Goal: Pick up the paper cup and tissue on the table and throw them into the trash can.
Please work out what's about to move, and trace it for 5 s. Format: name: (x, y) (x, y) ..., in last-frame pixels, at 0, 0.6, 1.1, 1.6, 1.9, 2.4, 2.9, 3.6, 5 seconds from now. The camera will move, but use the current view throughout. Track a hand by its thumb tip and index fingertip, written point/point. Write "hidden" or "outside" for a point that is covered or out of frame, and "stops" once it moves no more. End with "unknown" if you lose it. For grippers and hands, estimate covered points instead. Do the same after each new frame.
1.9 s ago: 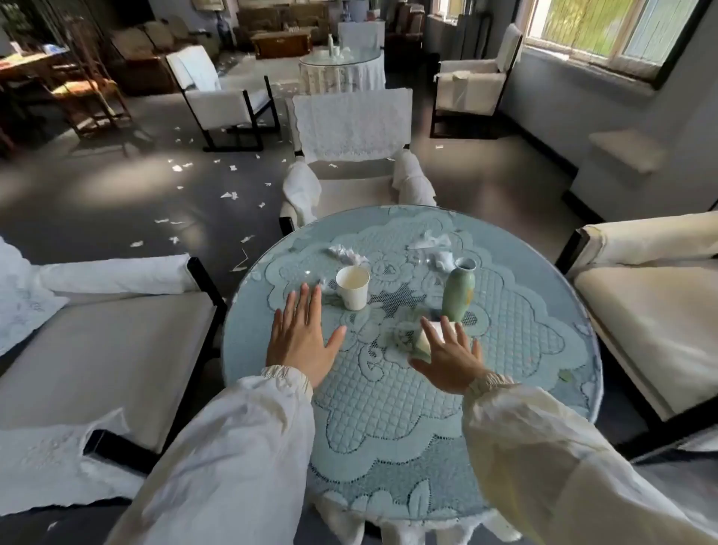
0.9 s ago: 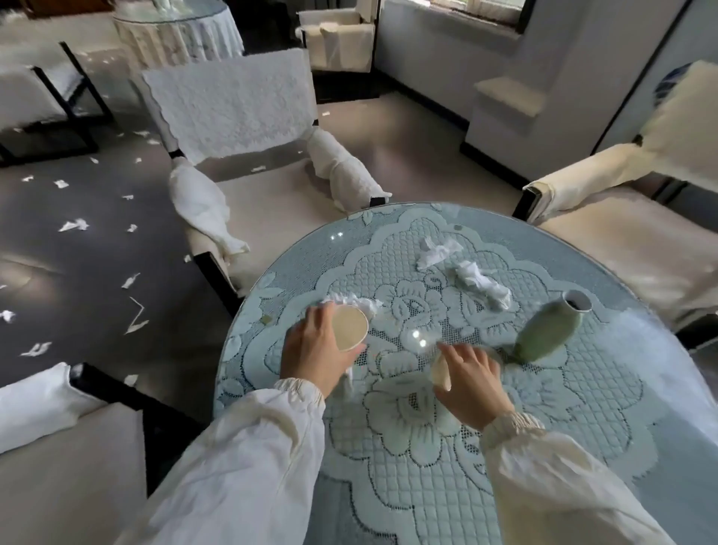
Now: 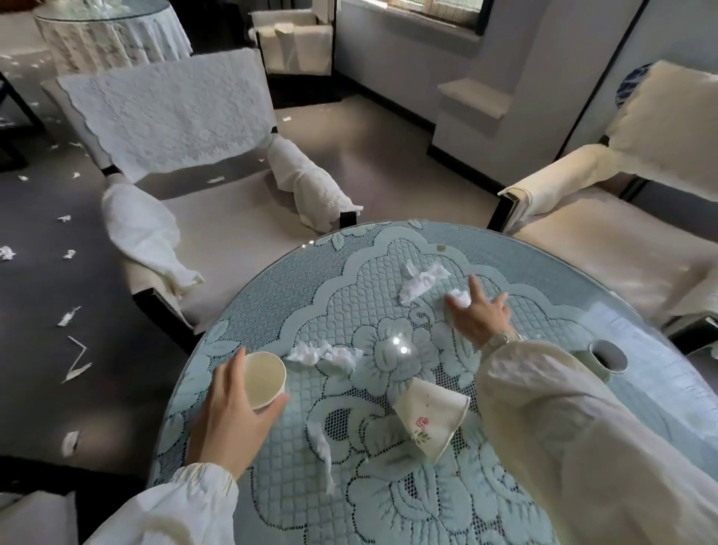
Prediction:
white paper cup: (261, 381) (258, 384) (260, 380) (257, 395) (248, 431) (262, 448) (294, 440) (277, 427) (240, 459)
flattened paper cup with flower print: (432, 417) (432, 417) (432, 417) (432, 417) (432, 417) (432, 417) (432, 417) (432, 417) (391, 405)
crumpled white tissues: (440, 288) (419, 268) (397, 284) (312, 361) (305, 408) (253, 399) (317, 431) (300, 433) (239, 453)
thin twisted tissue strip: (322, 453) (322, 453) (322, 453) (322, 453) (322, 453) (322, 453) (322, 453) (322, 453) (418, 386)
left hand: (286, 397)/(242, 349) (285, 402)/(244, 349) (287, 388)/(244, 345) (280, 414)/(237, 358) (275, 458)/(222, 391) (292, 457)/(220, 375) (320, 457)/(301, 391) (304, 458)/(297, 444) (264, 478)/(209, 417)
right hand: (443, 292)/(468, 275) (397, 286)/(409, 256) (399, 292)/(395, 289) (319, 379)/(308, 363) (309, 447)/(307, 418) (237, 435)/(241, 422) (315, 419)/(318, 417) (350, 408)/(349, 385) (390, 414)/(401, 393)

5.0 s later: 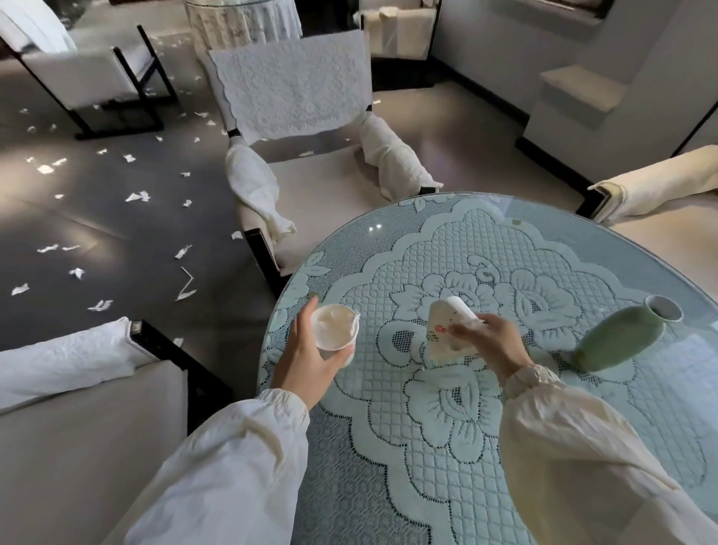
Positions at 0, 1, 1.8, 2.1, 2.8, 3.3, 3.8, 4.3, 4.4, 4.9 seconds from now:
white paper cup: (334, 333) (155, 137) (99, 62) (72, 27) outside outside outside outside outside outside
flattened paper cup with flower print: (451, 328) (205, 144) (147, 50) (120, 22) outside outside outside outside outside outside
crumpled white tissues: (335, 326) (157, 133) (100, 57) (73, 22) outside outside outside outside outside outside
thin twisted tissue strip: (476, 325) (285, 179) (205, 84) (174, 56) (206, 28) (270, 10) outside outside outside outside
left hand: (351, 347)/(318, 297) (166, 148)/(148, 121) (108, 64)/(87, 50) (81, 28)/(61, 16) outside outside outside outside outside outside
right hand: (450, 333)/(461, 324) (201, 144)/(214, 141) (146, 51)/(151, 47) (116, 20)/(130, 18) outside outside outside outside outside outside

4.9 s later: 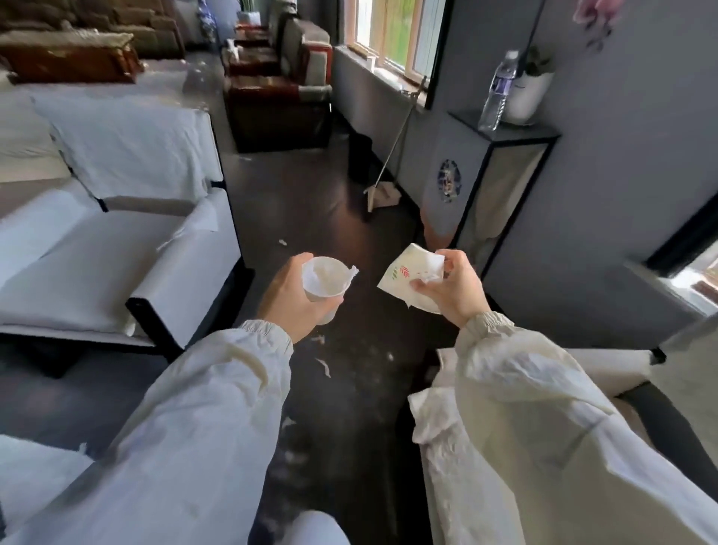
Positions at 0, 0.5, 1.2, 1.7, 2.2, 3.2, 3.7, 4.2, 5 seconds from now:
white paper cup: (325, 282) (310, 134) (326, 79) (333, 73) (354, 105) hidden hidden hidden hidden
flattened paper cup with flower print: (412, 278) (358, 136) (353, 80) (354, 79) (366, 113) hidden hidden hidden hidden
crumpled white tissues: (330, 274) (312, 129) (327, 77) (334, 72) (355, 105) hidden hidden hidden hidden
thin twisted tissue strip: (430, 278) (369, 134) (359, 79) (359, 79) (369, 114) hidden hidden hidden hidden
left hand: (342, 294)/(312, 254) (319, 136)/(303, 123) (332, 81)/(320, 72) (336, 74)/(330, 67) (355, 106)/(353, 102) (373, 95)/(381, 93) (376, 37)/(391, 27) (292, 32)/(301, 18) (233, 80)/(230, 64)
right hand: (412, 276)/(434, 251) (356, 133)/(370, 127) (353, 78)/(360, 75) (354, 77)/(360, 76) (367, 112)/(374, 113) (371, 101)/(377, 105) (372, 36)/(380, 35) (262, 35)/(250, 25) (162, 75)/(121, 53)

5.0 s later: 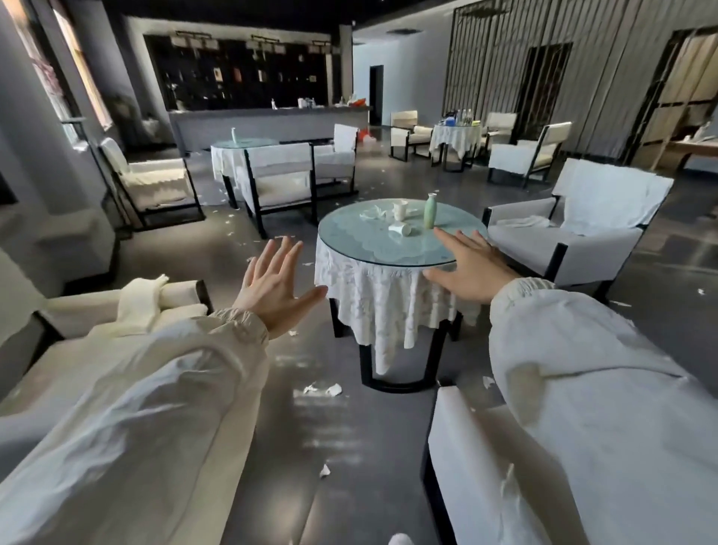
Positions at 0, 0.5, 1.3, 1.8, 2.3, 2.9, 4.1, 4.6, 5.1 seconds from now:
white paper cup with dark print: (401, 210) (401, 210) (401, 210) (400, 207) (374, 213) stops
flattened paper cup with red mark: (401, 229) (401, 229) (401, 229) (370, 226) (347, 222) (345, 224) (350, 221) (355, 213) (351, 210)
white tissue scraps: (379, 214) (379, 214) (379, 214) (379, 214) (379, 214) (377, 210) (374, 192) (372, 206) (374, 205)
left hand: (325, 285)/(299, 234) (367, 196)/(353, 175) (403, 232)/(401, 219) (375, 227)/(374, 219) (353, 222)/(345, 212) (348, 225)/(342, 216) (355, 220)/(347, 210) (361, 213)/(353, 203) (356, 211)/(348, 200)
right hand: (423, 269)/(432, 225) (409, 199)/(417, 178) (403, 206)/(411, 202) (395, 204)/(407, 196) (367, 210)/(376, 204) (374, 215)/(379, 207) (369, 196)/(370, 197) (369, 208)/(371, 212) (371, 203)/(374, 206)

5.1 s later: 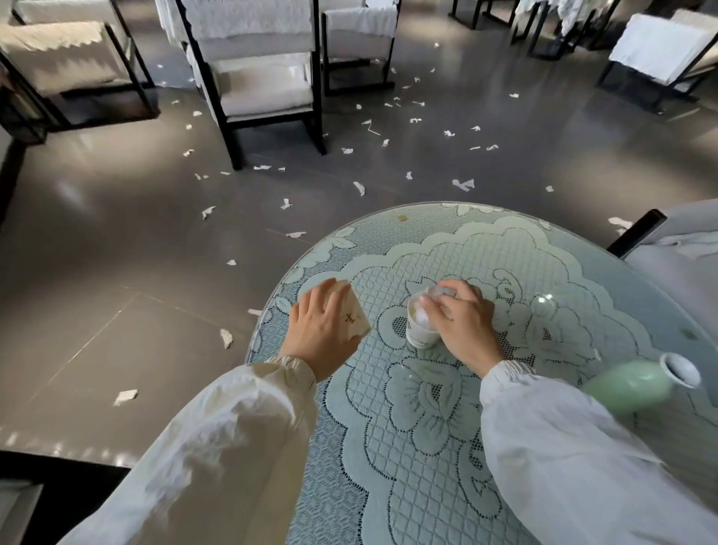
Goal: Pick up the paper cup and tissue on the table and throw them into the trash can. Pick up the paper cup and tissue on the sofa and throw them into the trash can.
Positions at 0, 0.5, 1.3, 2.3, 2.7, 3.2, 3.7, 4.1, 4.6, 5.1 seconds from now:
white paper cup with dark print: (423, 323) (406, 305) hidden hidden hidden hidden hidden hidden hidden hidden
flattened paper cup with red mark: (350, 315) (337, 304) hidden hidden hidden hidden hidden hidden hidden hidden
white tissue scraps: (427, 307) (410, 292) hidden hidden hidden hidden hidden hidden hidden hidden
left hand: (365, 332)/(346, 279) (350, 322)/(329, 264) unknown
right hand: (421, 300)/(427, 298) (388, 316)/(407, 258) unknown

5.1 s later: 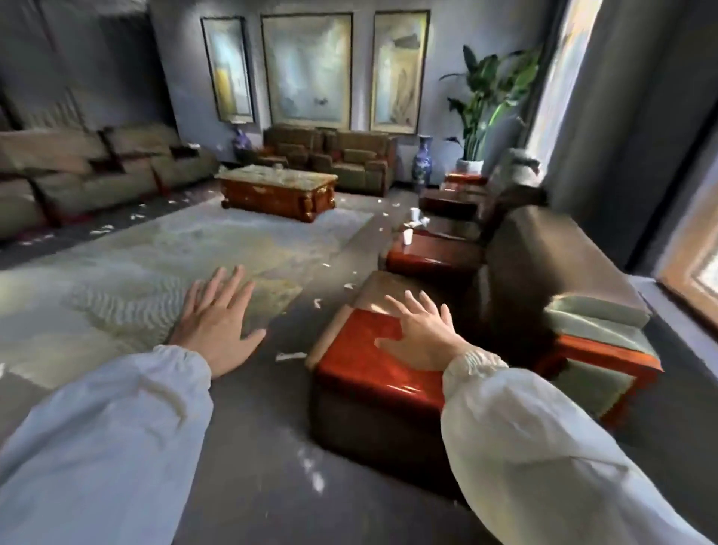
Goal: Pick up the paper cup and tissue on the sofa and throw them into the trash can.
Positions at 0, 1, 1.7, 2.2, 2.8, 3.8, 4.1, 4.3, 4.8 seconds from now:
squashed white paper cup: (407, 237) (407, 237) (407, 237) (407, 237) (407, 237) (412, 221) stops
torn white tissue: (416, 224) (416, 224) (416, 224) (416, 224) (416, 224) (418, 206) (413, 211) (414, 208) (413, 215)
left hand: (266, 318)/(251, 268) (252, 174)/(250, 153) (326, 165)/(331, 153) (379, 186)/(386, 179) (409, 218)/(418, 215) (418, 204)/(419, 204) (413, 210)/(414, 209) (414, 210)/(418, 209) (410, 216)/(418, 213)
right hand: (374, 339)/(384, 291) (286, 180)/(297, 163) (352, 172)/(365, 164) (389, 197)/(402, 195) (404, 232)/(416, 231) (411, 216)/(418, 216) stops

